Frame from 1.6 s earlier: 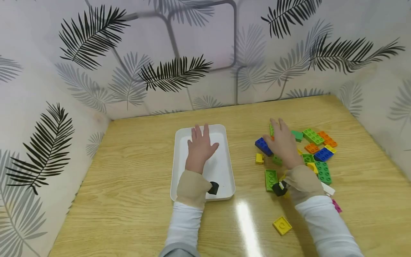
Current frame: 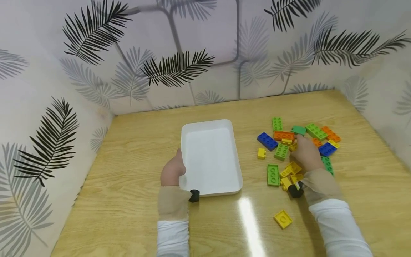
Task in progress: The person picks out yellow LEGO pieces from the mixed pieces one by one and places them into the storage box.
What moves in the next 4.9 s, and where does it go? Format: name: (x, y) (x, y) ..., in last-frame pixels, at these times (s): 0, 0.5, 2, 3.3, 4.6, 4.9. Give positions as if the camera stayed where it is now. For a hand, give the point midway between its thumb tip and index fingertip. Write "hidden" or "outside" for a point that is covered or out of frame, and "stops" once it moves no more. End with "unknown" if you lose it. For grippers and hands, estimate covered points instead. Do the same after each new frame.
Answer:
yellow square LEGO plate: (293, 147) (285, 141) (220, 167) stops
small yellow LEGO brick: (262, 153) (262, 153) (262, 153) (257, 147) (253, 148) (245, 147)
left hand: (183, 155) (188, 156) (189, 163) (191, 168) stops
right hand: (287, 144) (279, 139) (219, 167) (248, 145) (247, 147) (239, 147)

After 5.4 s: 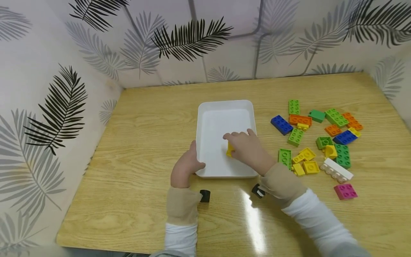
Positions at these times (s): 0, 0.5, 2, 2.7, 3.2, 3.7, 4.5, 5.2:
small yellow LEGO brick: (230, 147) (221, 160) stops
curved yellow LEGO brick: (331, 151) (331, 151) (331, 151) (331, 151) (331, 151) (328, 147) (313, 139) (265, 144)
right hand: (227, 144) (218, 155) (244, 141) (301, 138) (316, 143) (316, 145) (300, 139) (259, 144)

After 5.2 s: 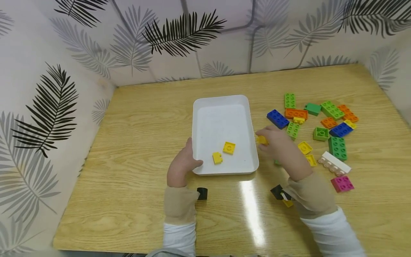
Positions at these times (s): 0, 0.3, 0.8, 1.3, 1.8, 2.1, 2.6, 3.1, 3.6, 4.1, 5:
curved yellow LEGO brick: (261, 140) (245, 145) (229, 155) (225, 160) (229, 161) stops
right hand: (255, 140) (240, 145) (225, 154) (222, 160) (229, 148) (243, 145) (270, 140) (290, 141) (292, 142) (293, 149) (293, 147)

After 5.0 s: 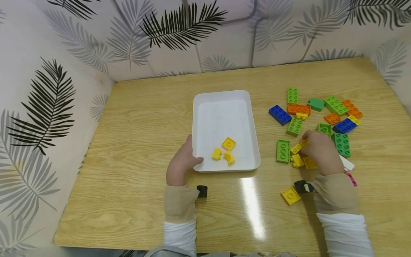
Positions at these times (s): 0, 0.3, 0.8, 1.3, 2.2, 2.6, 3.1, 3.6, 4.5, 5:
yellow square LEGO plate: (304, 143) (302, 138) (289, 135) (270, 135) (242, 142) (236, 149) (236, 150) (241, 148) stops
right hand: (295, 144) (293, 140) (280, 136) (263, 135) (239, 140) (233, 146) (231, 145) (238, 141) (270, 133) (285, 139)

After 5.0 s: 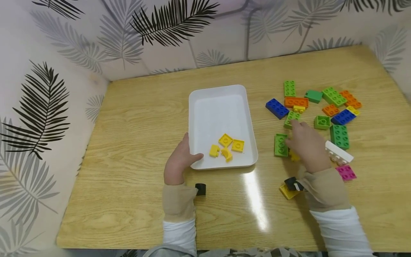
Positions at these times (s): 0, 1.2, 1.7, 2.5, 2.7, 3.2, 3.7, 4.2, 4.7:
narrow yellow two-stud LEGO piece: hidden (289, 141) (270, 133) (242, 145) (237, 147) (232, 153) (232, 155) (234, 154) (237, 156)
right hand: (282, 134) (282, 130) (263, 127) (239, 141) (235, 145) (231, 147) (228, 150) (229, 149) (237, 143)

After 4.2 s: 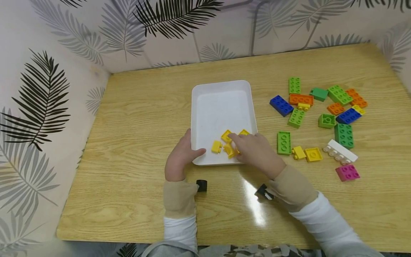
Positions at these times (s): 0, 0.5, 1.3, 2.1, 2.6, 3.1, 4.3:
yellow square LEGO plate: (313, 154) (313, 154) (313, 154) (313, 154) (312, 152) (306, 142) (248, 142)
right hand: (231, 146) (241, 140) (263, 135) (297, 148) (301, 150) (297, 142) (244, 142)

